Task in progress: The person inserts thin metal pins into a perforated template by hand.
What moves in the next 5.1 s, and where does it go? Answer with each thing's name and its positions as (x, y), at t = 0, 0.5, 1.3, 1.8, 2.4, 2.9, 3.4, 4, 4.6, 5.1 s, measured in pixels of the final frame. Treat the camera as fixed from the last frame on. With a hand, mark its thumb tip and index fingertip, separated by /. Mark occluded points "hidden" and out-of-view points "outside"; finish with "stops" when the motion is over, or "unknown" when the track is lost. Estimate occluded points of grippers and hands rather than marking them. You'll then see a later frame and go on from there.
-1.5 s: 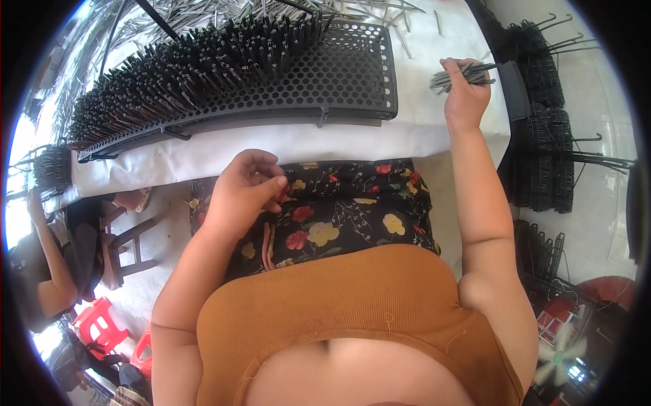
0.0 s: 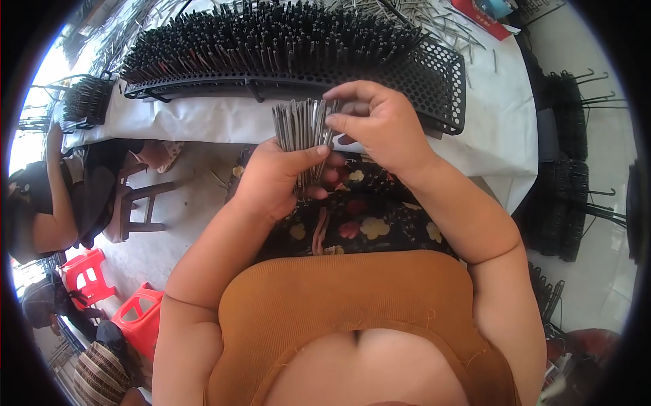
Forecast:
bundle of thin metal pins: (303, 140) (277, 135) (276, 134) (293, 141) (304, 165) (295, 165) stops
small bunch of metal pins: hidden hidden hidden hidden hidden (324, 156) (332, 149) (385, 60) (388, 60) (364, 60)
left hand: (324, 149)/(329, 142) (298, 141)/(301, 141) (295, 140)/(299, 140) (315, 158)/(319, 148) (321, 185)/(328, 173) (316, 182)/(320, 168) (319, 181)/(322, 166) (316, 178)/(319, 175) stops
right hand: (330, 114)/(330, 101) (342, 50)/(348, 42) (311, 42)/(303, 32) (309, 135)/(301, 106) (316, 153)/(304, 138) (317, 151)/(311, 138) (338, 121)/(323, 118) (411, 55)/(404, 41) (430, 47)/(421, 30) (382, 44)/(370, 31)

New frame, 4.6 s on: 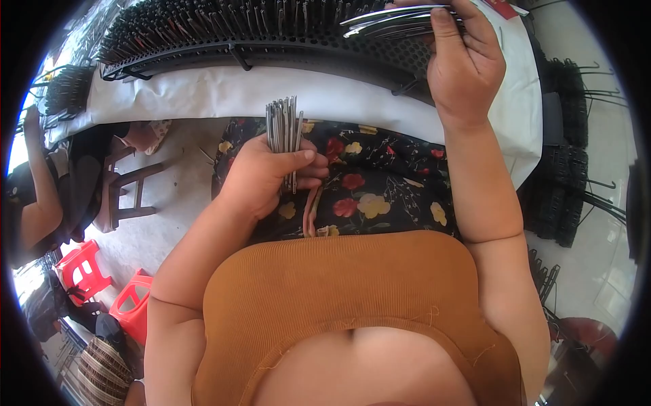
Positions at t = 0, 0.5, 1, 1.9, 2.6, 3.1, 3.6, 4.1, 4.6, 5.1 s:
bundle of thin metal pins: (284, 136) (287, 136) (286, 134) (276, 46) (228, 55) (226, 100) (234, 101) stops
small bunch of metal pins: (395, 21) (366, 20) (360, 25) (341, 29) hidden hidden hidden hidden hidden hidden
left hand: (309, 151)/(313, 148) (311, 150)/(314, 149) (311, 150)/(313, 149) (304, 64)/(292, 59) (261, 60)/(258, 58) (260, 102)/(257, 101) (266, 108)/(264, 106) stops
right hand: (445, 11)/outside (388, 4)/outside (393, 15)/outside (375, 19)/(353, 11) outside outside outside outside outside (360, 40)/(352, 22)

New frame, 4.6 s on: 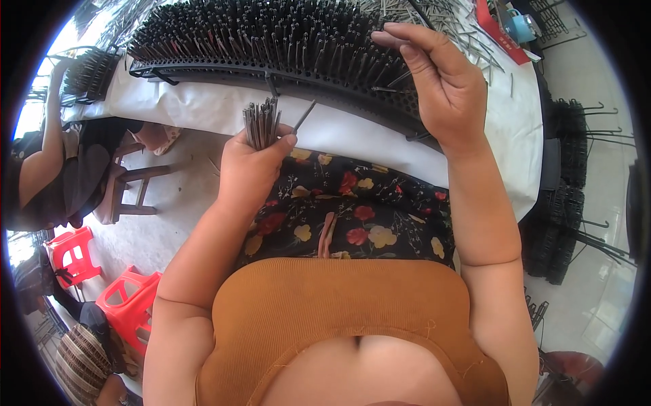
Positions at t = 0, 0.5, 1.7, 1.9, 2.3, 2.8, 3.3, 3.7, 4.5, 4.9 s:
bundle of thin metal pins: (261, 126) (260, 126) (302, 128) (292, 125) (285, 135) (296, 147) (311, 170) (304, 168) (302, 162) (305, 168)
left hand: (291, 137)/(288, 134) (289, 137)/(287, 134) (331, 149)/(328, 147) (317, 142)/(320, 142) (302, 142)/(311, 135) (312, 157)/(329, 151) (325, 185)/(339, 175) (321, 179)/(331, 170) (320, 183)/(326, 175) (324, 182)/(331, 172)
right hand: (403, 47)/(389, 29) (386, 88)/(382, 71) (355, 126)/(354, 89) (347, 77)/(346, 43) (330, 50)/(323, 13) (314, 146)/(306, 92) (321, 157)/(313, 133) (330, 154)/(323, 130) (327, 150)/(323, 135) (325, 156)/(318, 140)

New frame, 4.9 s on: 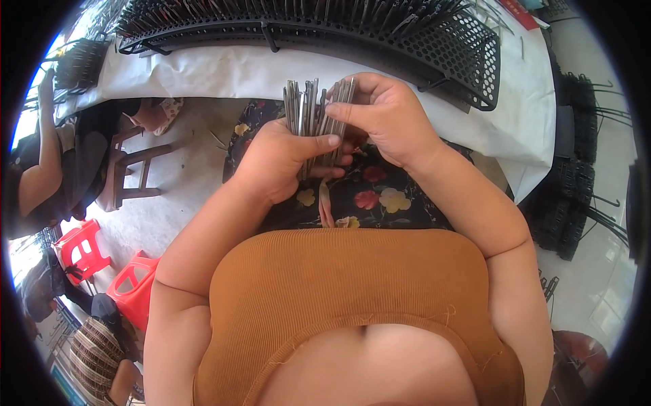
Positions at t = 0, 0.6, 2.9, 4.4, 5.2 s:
small bunch of metal pins: hidden (343, 123) (392, 20) (379, 19) hidden
right hand: (333, 107)/(324, 92) (336, 106)/(329, 91) (419, 14)/(410, 1) (410, 8)/outside outside

